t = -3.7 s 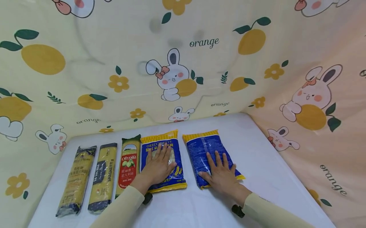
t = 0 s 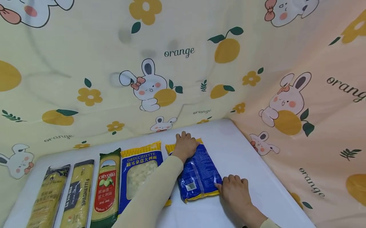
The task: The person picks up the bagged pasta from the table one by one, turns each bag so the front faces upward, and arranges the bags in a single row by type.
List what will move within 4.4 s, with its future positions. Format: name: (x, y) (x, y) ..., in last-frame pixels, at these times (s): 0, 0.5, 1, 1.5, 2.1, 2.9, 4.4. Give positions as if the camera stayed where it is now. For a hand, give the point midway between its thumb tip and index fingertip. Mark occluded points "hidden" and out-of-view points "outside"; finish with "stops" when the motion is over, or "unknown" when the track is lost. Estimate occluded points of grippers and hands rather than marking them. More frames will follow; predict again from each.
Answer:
blue and yellow orecchiette bag: (195, 169) (194, 167) (199, 156) (196, 159) (189, 158) (183, 173) hidden
left hand: (198, 144) (192, 137) (182, 133) (182, 130) (175, 134) (162, 149) unknown
right hand: (224, 187) (223, 179) (224, 166) (218, 172) (205, 182) (211, 186) unknown

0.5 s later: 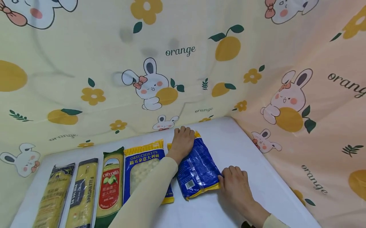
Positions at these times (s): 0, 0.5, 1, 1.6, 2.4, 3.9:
blue and yellow orecchiette bag: (196, 165) (201, 154) (198, 157) (191, 156) (185, 170) hidden
left hand: (194, 136) (184, 131) (184, 129) (177, 132) (164, 147) unknown
right hand: (225, 177) (226, 163) (220, 169) (207, 179) (213, 184) unknown

